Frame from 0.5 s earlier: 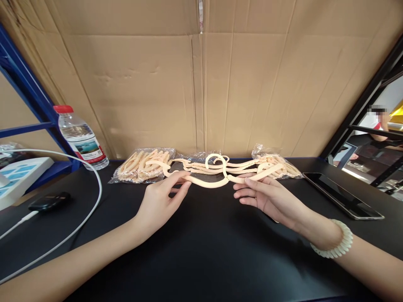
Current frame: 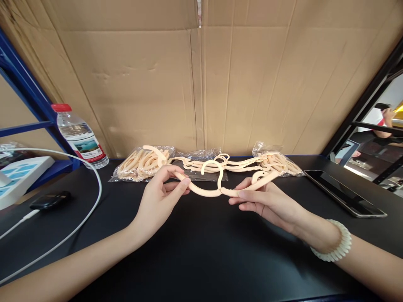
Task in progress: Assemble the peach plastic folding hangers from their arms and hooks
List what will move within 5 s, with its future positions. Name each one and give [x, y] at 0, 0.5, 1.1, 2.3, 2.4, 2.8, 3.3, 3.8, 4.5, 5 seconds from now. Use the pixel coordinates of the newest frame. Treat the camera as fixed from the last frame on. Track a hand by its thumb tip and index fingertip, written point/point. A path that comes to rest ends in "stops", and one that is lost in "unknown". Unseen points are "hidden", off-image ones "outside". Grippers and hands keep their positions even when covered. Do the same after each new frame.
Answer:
peach plastic folding hanger: [220, 190] [213, 194] [216, 189] [219, 211] [220, 212] [223, 211] [223, 212] [221, 218] [216, 222] [217, 225]
left hand: [190, 178]/[184, 175] [186, 175]/[159, 143] [189, 179]/[184, 163] [208, 201]/[209, 188] [209, 202]/[210, 187] [212, 209]/[212, 190] [215, 210]/[217, 195] [218, 215]/[222, 208] [218, 211]/[217, 215] [222, 213]/[222, 216]
right hand: [237, 195]/[237, 192] [233, 193]/[231, 192] [238, 187]/[236, 186] [224, 212]/[228, 216] [223, 212]/[228, 216] [226, 208]/[235, 217] [224, 217]/[235, 222] [220, 225]/[227, 230] [219, 231]/[221, 235] [222, 217]/[223, 237]

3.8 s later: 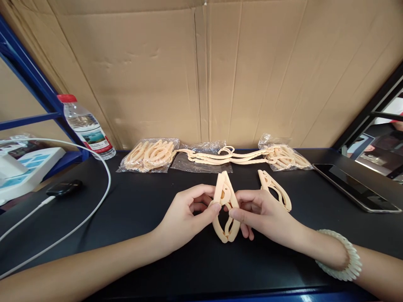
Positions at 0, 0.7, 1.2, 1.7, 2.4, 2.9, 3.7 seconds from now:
peach plastic folding hanger: [225, 208] [221, 212] [222, 215] [224, 214] [224, 214] [231, 229] [280, 182]
left hand: [222, 205]/[226, 199] [222, 201]/[221, 205] [226, 203]/[227, 207] [225, 202]/[226, 203] [226, 203]/[226, 205] [235, 215]/[232, 219] [224, 208]/[227, 204]
right hand: [225, 215]/[231, 220] [223, 221]/[225, 225] [227, 207]/[228, 226] [224, 212]/[230, 217] [223, 214]/[227, 217] [225, 208]/[233, 210] [269, 165]/[274, 173]

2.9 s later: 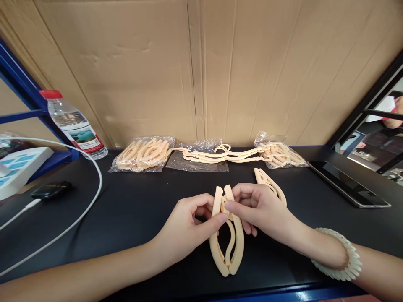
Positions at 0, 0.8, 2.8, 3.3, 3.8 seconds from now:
peach plastic folding hanger: [226, 229] [275, 180] [272, 185] stops
left hand: [230, 215]/[227, 219] [219, 208]/[222, 204] unknown
right hand: [219, 208]/[228, 210] [265, 164]/[269, 171] [269, 164]/[265, 165] [271, 164]/[265, 163] [262, 150]/[258, 150]

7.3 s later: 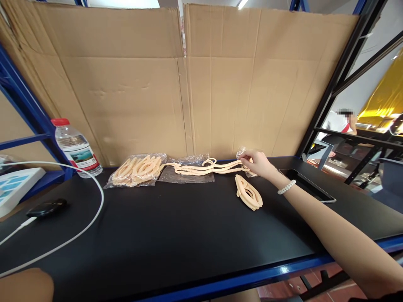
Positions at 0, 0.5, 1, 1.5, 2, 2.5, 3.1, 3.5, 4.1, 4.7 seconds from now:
peach plastic folding hanger: [212, 166] [212, 166] [212, 166] [214, 165] [221, 155] [212, 158] [204, 171] [204, 172] [200, 171] [210, 186]
right hand: [243, 159]/[239, 162] [244, 158]/[240, 159] [234, 160]/[233, 159] [234, 163]/[233, 165] [245, 157]/[241, 158] [239, 158]/[235, 159] [231, 163]/[228, 164] [231, 165]/[230, 163] [228, 168]/[232, 161] [216, 181]/[215, 180]

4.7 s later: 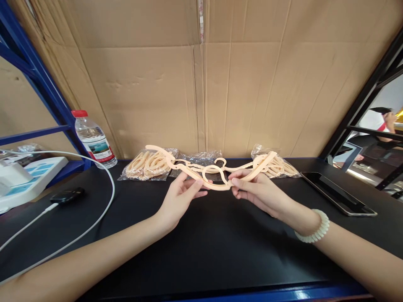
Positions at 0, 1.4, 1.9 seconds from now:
peach plastic folding hanger: [226, 185] [225, 189] [217, 192]
left hand: [205, 179]/[204, 177] [205, 183]/[196, 168] [207, 184]/[206, 182]
right hand: [233, 180]/[230, 179] [230, 184]/[233, 179] [221, 197]/[222, 198]

